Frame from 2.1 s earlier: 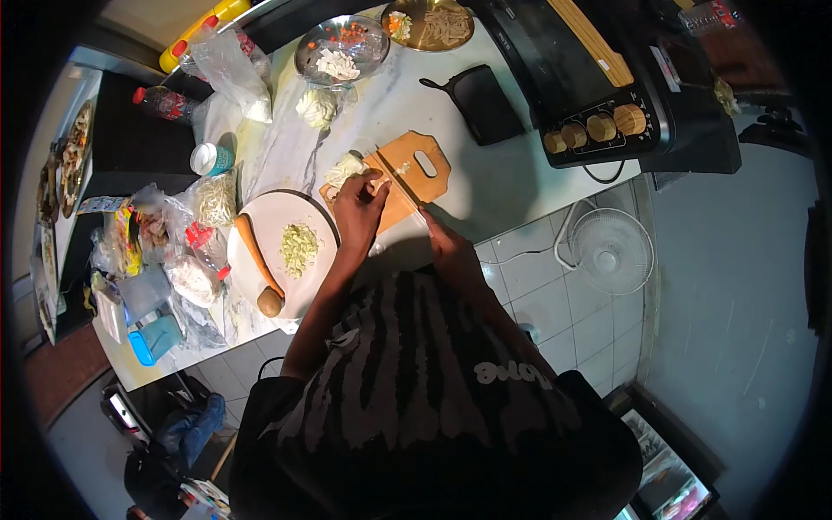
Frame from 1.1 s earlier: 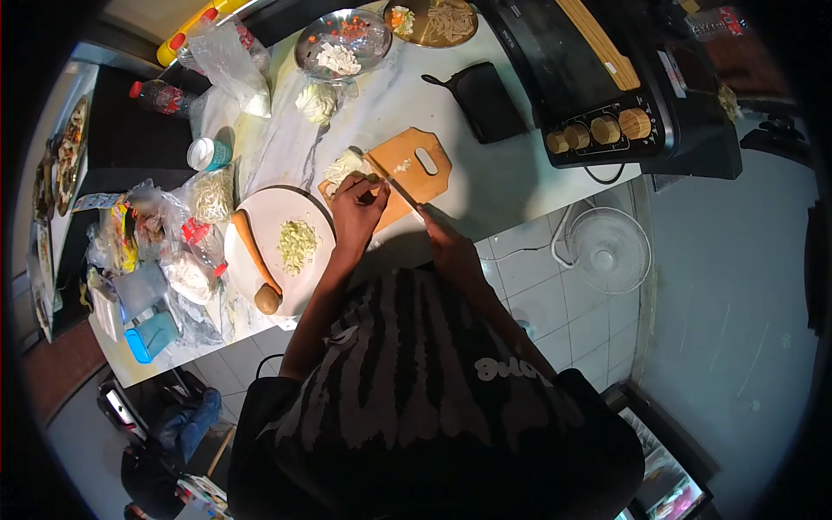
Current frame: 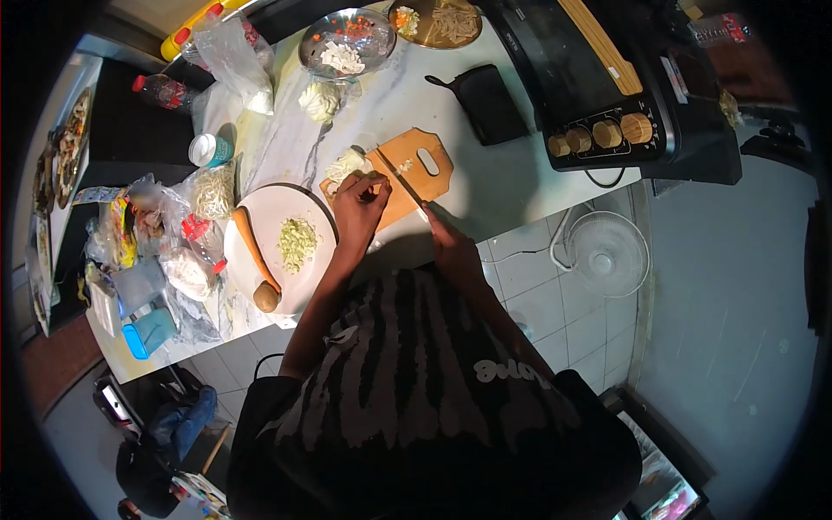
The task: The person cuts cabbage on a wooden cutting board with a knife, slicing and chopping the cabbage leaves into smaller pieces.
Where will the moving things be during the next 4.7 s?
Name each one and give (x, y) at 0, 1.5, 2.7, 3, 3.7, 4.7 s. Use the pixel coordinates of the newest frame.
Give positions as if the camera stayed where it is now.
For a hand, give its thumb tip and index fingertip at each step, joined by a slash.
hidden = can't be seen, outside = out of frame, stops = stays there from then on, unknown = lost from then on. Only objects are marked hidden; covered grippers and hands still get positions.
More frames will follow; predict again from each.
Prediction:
bunch of thin cabbage strips: (377, 188) (392, 176) (391, 176) (391, 174) stops
right hand: (433, 231)/(424, 202) (446, 221)/(439, 201) (438, 221)/(430, 197) (435, 228)/(429, 202) (435, 229)/(428, 202) (443, 218)/(438, 202)

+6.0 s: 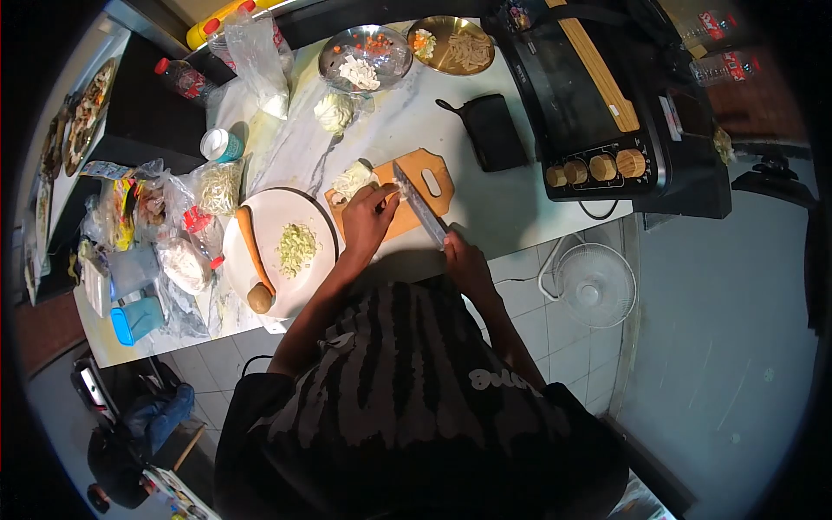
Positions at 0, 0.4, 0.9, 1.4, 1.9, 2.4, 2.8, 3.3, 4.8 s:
kitchen knife: (426, 214) (427, 211) (353, 244) (350, 229) (422, 196) (422, 218) (396, 225) (335, 246) (416, 158)
bunch of thin cabbage strips: (402, 191) (408, 185) (305, 238) (299, 245) hidden hidden hidden hidden hidden
left hand: (398, 195)/(394, 184) (399, 197)/(394, 177) (355, 261)/(314, 227) (329, 256)/(282, 235) (394, 210)/(383, 194) (394, 201)/(390, 196) (359, 214)/(356, 206) (326, 263)/(291, 239) (345, 164)/(344, 162)
right hand: (446, 235)/(448, 238) (447, 235)/(448, 232) (379, 244)/(387, 246) (385, 236)/(389, 235) (448, 210)/(455, 211) (443, 233)/(447, 237) (423, 242)/(424, 239) (358, 250)/(364, 245) (400, 197)/(410, 182)

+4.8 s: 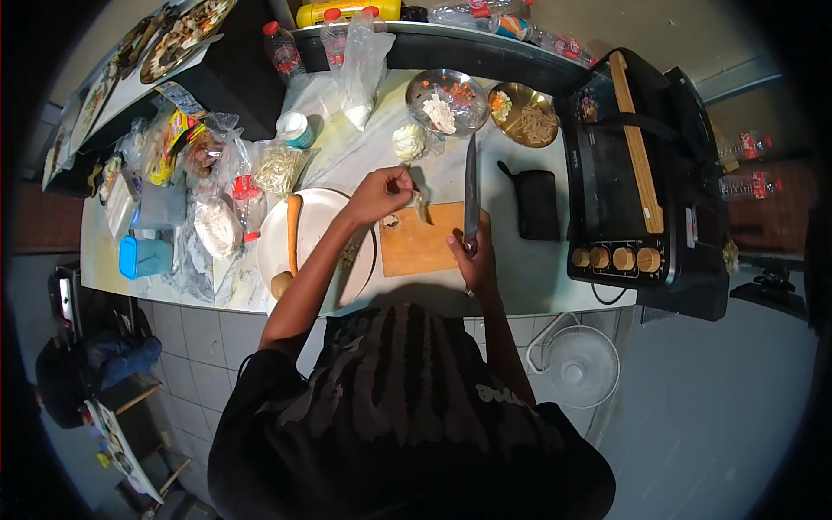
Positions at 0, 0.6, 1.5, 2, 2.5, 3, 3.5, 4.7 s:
kitchen knife: (471, 208) (460, 248) (472, 193) (483, 225) (452, 248) (445, 251) stops
pale cabbage leaf: (419, 196) (430, 221) (430, 237) (433, 238) (428, 229) (428, 226) (434, 234) hidden
left hand: (410, 193)/(410, 190) (413, 215)/(409, 207) (421, 260)/(427, 229) (436, 255)/(440, 221) (435, 243)/(437, 221) (435, 244)/(436, 219) (441, 230)/(444, 211) (448, 199)/(454, 187)
right hand: (447, 239)/(459, 227) (434, 224)/(458, 228) (456, 219)/(465, 219) (475, 249)/(479, 247) (454, 297)/(464, 264) (447, 301)/(453, 268) stops

